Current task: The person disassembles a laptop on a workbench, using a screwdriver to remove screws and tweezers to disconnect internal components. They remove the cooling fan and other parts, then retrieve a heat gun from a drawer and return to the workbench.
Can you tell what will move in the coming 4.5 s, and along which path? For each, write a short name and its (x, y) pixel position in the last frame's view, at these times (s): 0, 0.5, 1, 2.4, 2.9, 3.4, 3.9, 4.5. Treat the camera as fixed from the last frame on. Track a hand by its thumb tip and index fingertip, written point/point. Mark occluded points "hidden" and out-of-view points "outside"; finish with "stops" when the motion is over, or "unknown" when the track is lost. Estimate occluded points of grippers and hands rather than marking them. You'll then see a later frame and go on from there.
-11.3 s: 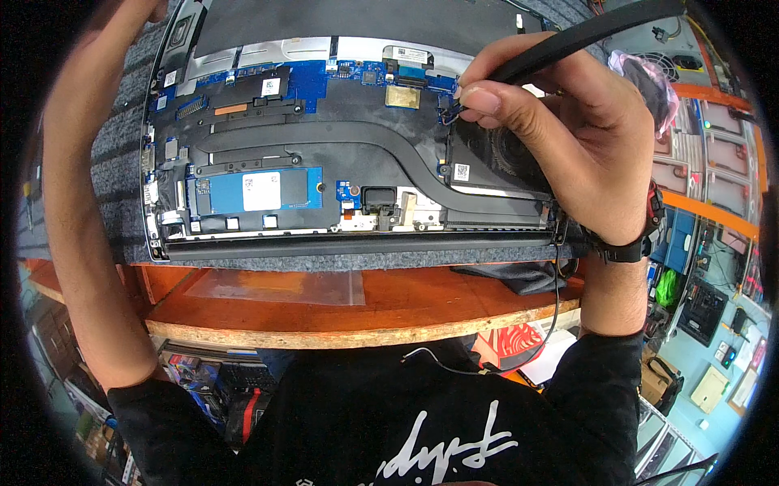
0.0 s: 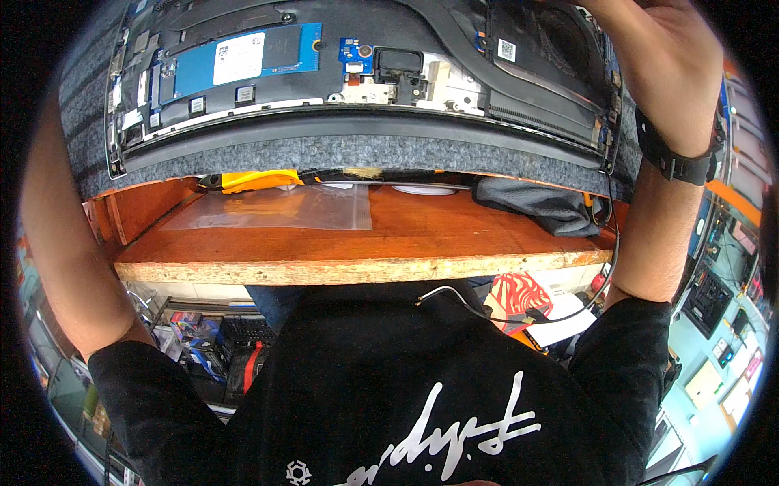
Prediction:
laptop cooling fan: (544, 47) (544, 47) (544, 47) (544, 47) (544, 47) (544, 47) (544, 47) (556, 35)
right hand: outside outside outside (514, 21)/(524, 3) (510, 19)/(528, 7) (522, 4)/(540, 7) (588, 32)/outside (579, 21)/outside

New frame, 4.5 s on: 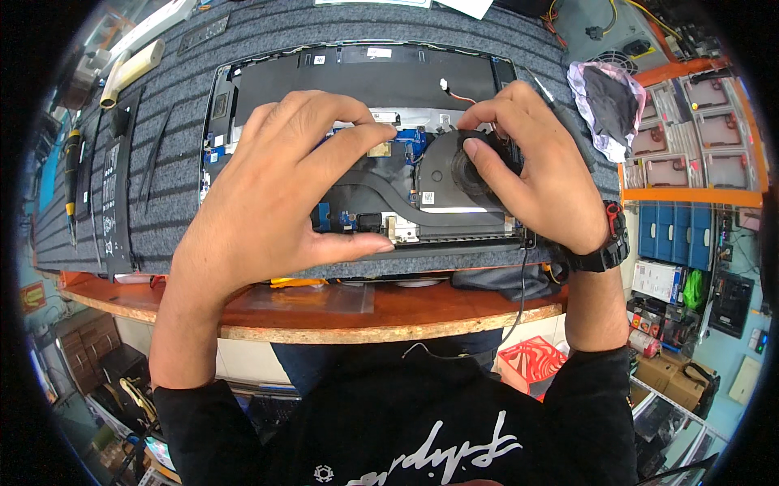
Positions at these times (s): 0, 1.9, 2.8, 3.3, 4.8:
laptop cooling fan: (461, 174) (474, 159) (464, 163) (459, 161) (557, 182)
left hand: (368, 238)/(386, 130) (350, 198)/(357, 129) (442, 146)/(450, 114) (441, 145)/(445, 116) (464, 110)/(454, 114)
right hand: (484, 148)/(482, 124) (492, 115)/(473, 103) (526, 122)/(516, 101) (509, 143)/(507, 127) (594, 213)/(622, 201)

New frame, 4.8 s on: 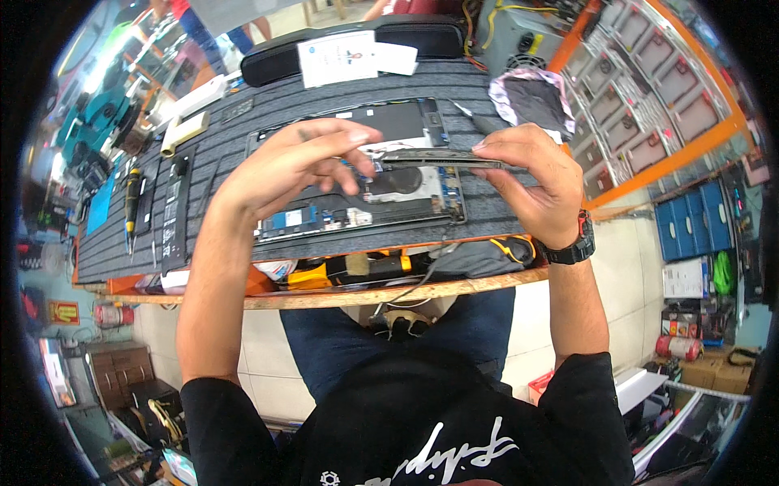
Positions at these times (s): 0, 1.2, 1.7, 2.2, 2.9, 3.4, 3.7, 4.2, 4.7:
laptop cooling fan: (438, 158) hidden hidden (500, 193) (500, 193) hidden hidden hidden hidden
black and copper heatsink with heat pipe: (351, 202) (351, 202) (351, 202) (351, 202) (343, 186) (345, 186) (344, 186) (344, 184) (352, 167)
left hand: (357, 133)/(374, 141) (245, 226)/(239, 203) (279, 210)/(275, 190) (284, 143)/(278, 134) (279, 152)/(271, 135) (272, 152)/(263, 128) (272, 156)/(268, 139) (262, 148)/(258, 131) (261, 146)/(257, 131)
right hand: (481, 172)/(482, 149) (391, 198)/(395, 187) (417, 194)/(419, 183) (365, 205)/(382, 195) (369, 204)/(386, 194) (368, 205)/(389, 196) (370, 205)/(387, 195) (373, 196)/(387, 190) (377, 177)/(390, 180)

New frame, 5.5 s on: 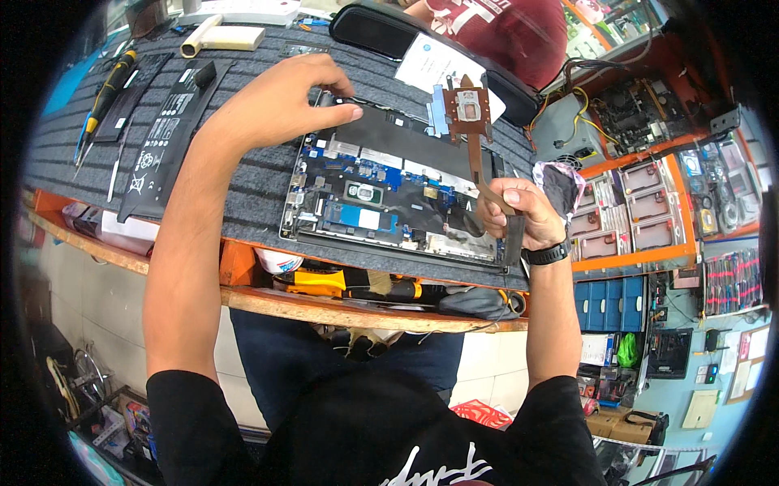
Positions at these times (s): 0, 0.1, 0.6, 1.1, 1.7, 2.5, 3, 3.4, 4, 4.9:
black and copper heatsink with heat pipe: (476, 168) (482, 166) (526, 181) (540, 176) (554, 176) (551, 176) (552, 177) (551, 182) (553, 181) (551, 222)
left hand: (349, 112)/(338, 93) (345, 111)/(336, 92) (340, 111)/(340, 91) (340, 111)/(352, 97) (322, 184)/(361, 182) (322, 193)/(361, 192) (343, 165)/(364, 152) (368, 154)/(370, 159) (325, 75)/(304, 88) (258, 185)/(252, 161)
right hand: (510, 191)/(495, 213) (515, 190)/(500, 212) (547, 210)/(525, 228) (550, 206)/(532, 219) (566, 208)/(549, 221) (562, 212)/(548, 225) (565, 212)/(544, 226) (563, 214)/(543, 228) (561, 201)/(542, 218) (552, 251)/(555, 253)

